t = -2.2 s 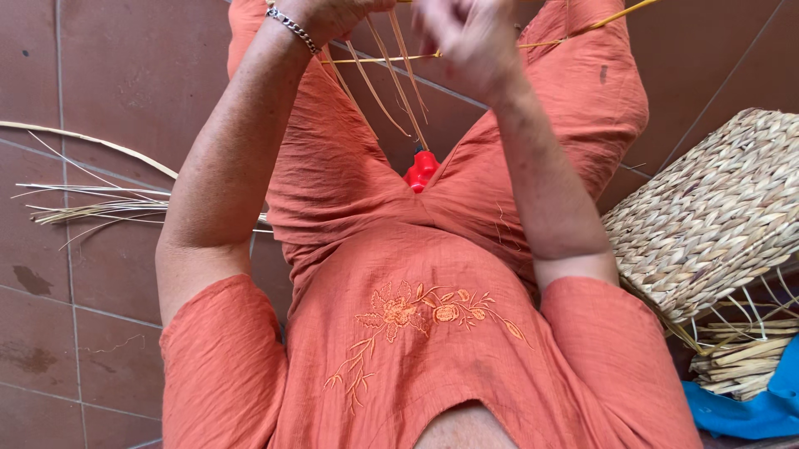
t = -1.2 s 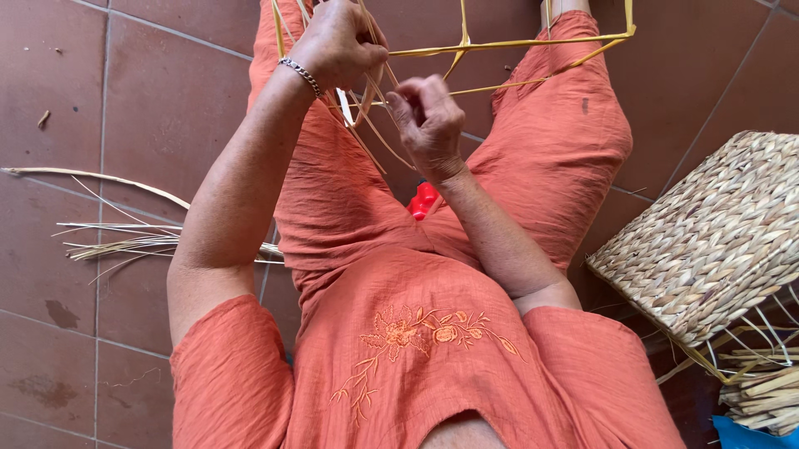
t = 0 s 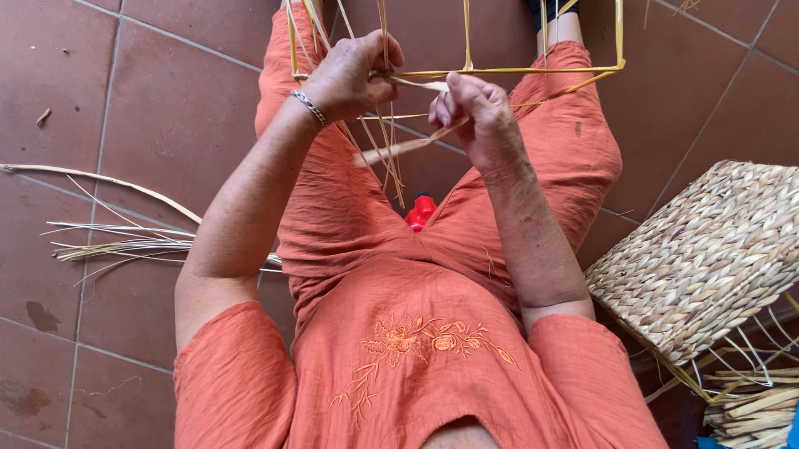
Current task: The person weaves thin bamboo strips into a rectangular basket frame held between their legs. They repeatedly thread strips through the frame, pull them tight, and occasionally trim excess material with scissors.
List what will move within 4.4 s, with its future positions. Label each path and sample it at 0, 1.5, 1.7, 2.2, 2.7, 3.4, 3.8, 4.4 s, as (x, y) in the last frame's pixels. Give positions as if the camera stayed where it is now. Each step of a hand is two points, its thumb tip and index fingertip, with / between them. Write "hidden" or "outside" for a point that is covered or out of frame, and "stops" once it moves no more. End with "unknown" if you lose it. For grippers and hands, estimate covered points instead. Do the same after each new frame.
yellow rectangular wire basket frame: (468, 70) (466, 70) (464, 67) (462, 73) (466, 69) (476, 67) (481, 53) (461, 34)
flat pale wrapping strip: (437, 90) (414, 87) (472, 56) (421, 37) (414, 90) (430, 106) (469, 133) (489, 104)
left hand: (392, 85)/(394, 59) (389, 79)/(395, 54) (394, 78)/(391, 47) (397, 81)/(404, 69) (396, 79)/(395, 45) (368, 53)/(357, 25) (169, 191)/(180, 195) (251, 260)/(251, 263)
right hand: (456, 76)/(456, 109) (425, 104)/(423, 117) (498, 44)/(472, 66) outside (420, 103)/(424, 105) (442, 126)/(444, 124) (464, 126)/(471, 128) (485, 112)/(497, 117)

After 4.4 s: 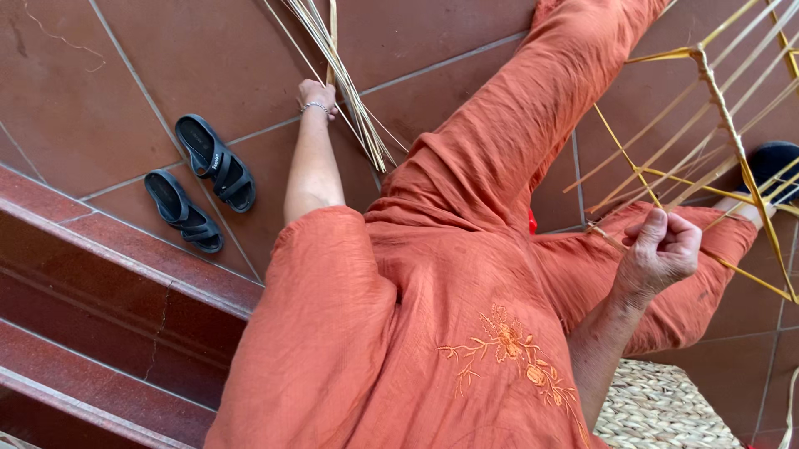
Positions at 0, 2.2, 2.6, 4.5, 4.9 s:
yellow rectangular wire basket frame: (732, 140) hidden hidden hidden (694, 163)
flat pale wrapping strip: (668, 206) (637, 164) (625, 164) (642, 142) (646, 142)
thin bamboo strip: (293, 44) hidden hidden hidden (655, 122)
right hand: (658, 207)/(657, 220) (623, 189)/(618, 188) (619, 179)/(615, 177) (638, 142)/(636, 140) (649, 147)/(647, 152)

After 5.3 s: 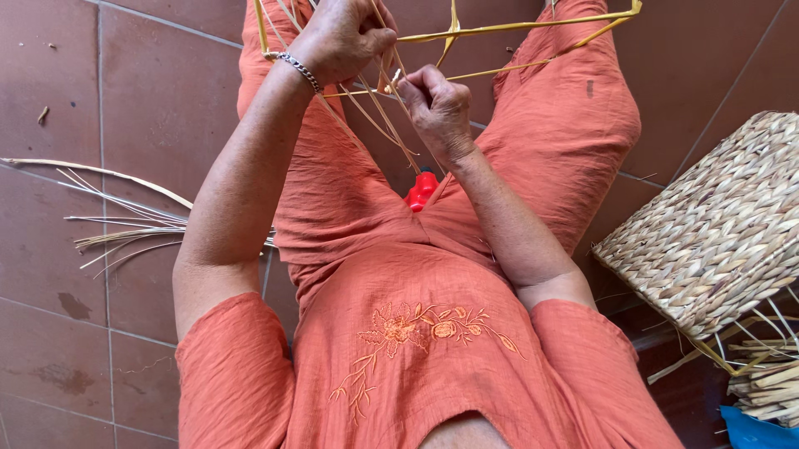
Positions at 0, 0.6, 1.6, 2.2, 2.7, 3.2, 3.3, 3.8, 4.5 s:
yellow rectangular wire basket frame: (453, 32) (452, 32) (439, 39) (454, 29) (449, 33) (455, 33) (455, 34) (457, 33) (482, 2)
flat pale wrapping strip: (390, 75) (390, 79) (416, 21) (432, 61) (485, 11) (423, 68) (419, 70) (432, 66) (489, 38)
thin bamboo strip: (390, 44) (384, 36) (389, 12) (384, 13) (388, 10) (405, 11) (403, 7) (391, 40) hidden
left hand: (390, 36)/(389, 39) (389, 20)/(390, 27) (390, 45)/(401, 36) (395, 44)/(400, 5) (401, 47)/(409, 20) (403, 46)/(413, 45) (402, 48)/(411, 47) (322, 44)/outside (224, 237)/(224, 236)
right hand: (401, 82)/(405, 87) (393, 99)/(398, 97) outside (450, 80)/(455, 90) outside (438, 51)/(433, 58) (426, 72)/(425, 59) (433, 81)/(442, 90) (488, 63)/(502, 56)

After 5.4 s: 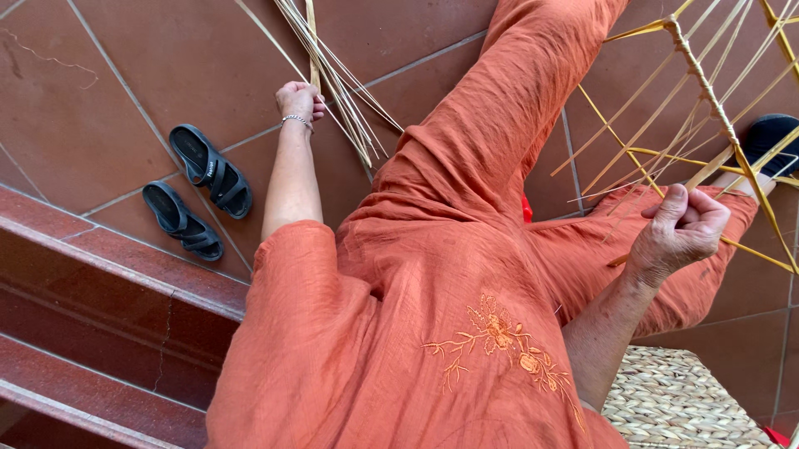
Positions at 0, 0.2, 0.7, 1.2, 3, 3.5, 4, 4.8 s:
yellow rectangular wire basket frame: (732, 140) (730, 140) (718, 165) (707, 154) (688, 135) (680, 129) (686, 131) (678, 127)
flat pale wrapping strip: (702, 175) (702, 172) (669, 168) (655, 152) hidden (732, 106) (708, 97) (630, 118)
thin bamboo strip: (275, 44) (272, 45) outside (689, 110) (693, 88) (692, 83) (676, 101) (680, 79)
left hand: (318, 79)/(318, 78) (306, 69)/(301, 59) outside (751, 69)/(734, 75) (677, 109)/(681, 103) (669, 104)/(684, 107) (669, 105)/(678, 101) (665, 89)/(687, 82)
right hand: (676, 189)/(683, 198) (675, 191)/(682, 200) (651, 182)/(654, 193) (634, 171)/(636, 180) unknown

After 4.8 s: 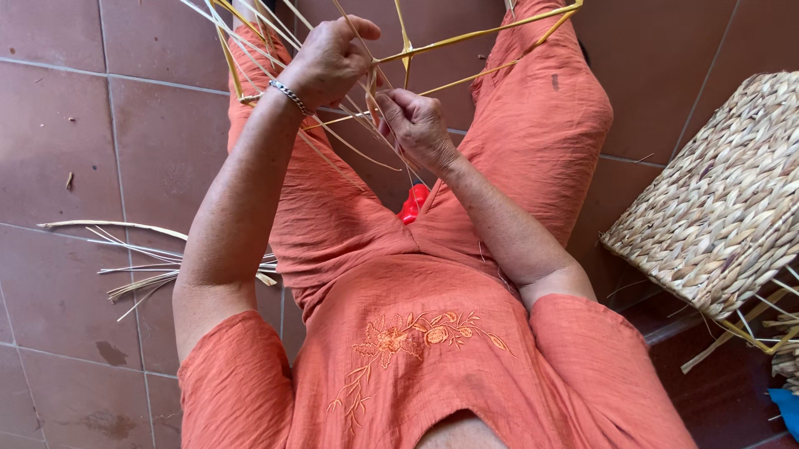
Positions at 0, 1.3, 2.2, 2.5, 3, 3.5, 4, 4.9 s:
flat pale wrapping strip: (373, 94) (382, 36) (406, 29) (390, 26) (401, 120) (420, 53) (420, 56) (419, 61)
thin bamboo strip: (362, 44) (370, 29) (369, 24) (387, 30) (377, 24) (366, 16) (368, 11) (371, 3)
left hand: (363, 59)/(371, 35) (390, 71)/(395, 66) (392, 62)/(387, 44) (397, 61)/(398, 56) (400, 67)/(393, 77) (404, 60)/(388, 47) (401, 56)/(396, 50) (401, 60)/(390, 34)
right hand: (377, 100)/(374, 104) (398, 13)/(402, 13) (402, 7)/outside outside (403, 92)/(414, 76) (429, 63)/(436, 43) unknown

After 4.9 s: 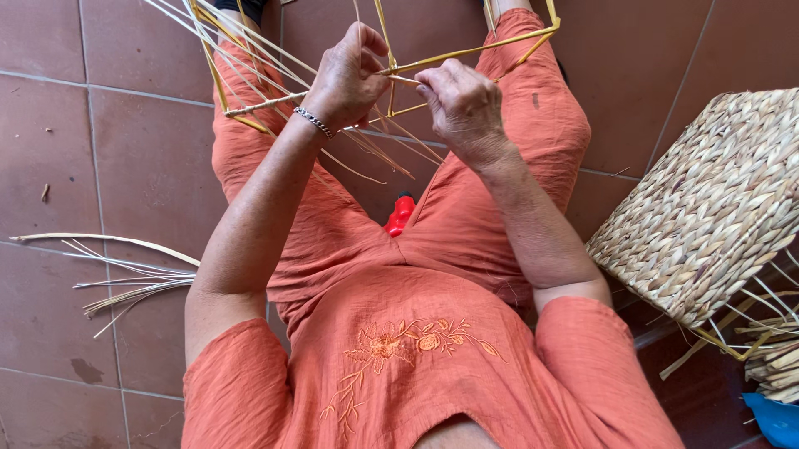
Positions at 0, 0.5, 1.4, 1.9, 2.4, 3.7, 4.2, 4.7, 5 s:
yellow rectangular wire basket frame: (392, 70) (393, 68) (391, 75) (391, 70) (394, 70) (449, 18) stops
flat pale wrapping strip: (406, 80) (406, 58) (410, 86) (423, 62) (437, 90) (505, 51) (501, 41) (494, 45) (495, 44)
bundle of thin bamboo strips: (147, 281) (147, 281) (147, 281) (147, 281) (147, 281) (147, 281) (196, 302) (190, 314) (206, 311)
left hand: (388, 78)/(377, 53) (359, 80)/(341, 50) (388, 76)/(398, 67) (392, 75)/(391, 46) (397, 78)/(408, 70) (241, 275)/(242, 275) (267, 260)/(271, 260) (249, 278)/(251, 277) (257, 275)/(265, 280)
right hand: (417, 86)/(423, 81) (414, 50)/(430, 36) (422, 90)/(431, 78) (440, 56)/(459, 54) (449, 39)/(460, 42) (501, 15)/(500, 29) (510, 15)/(508, 25) (500, 21)/(499, 31) (501, 21)/(500, 30)

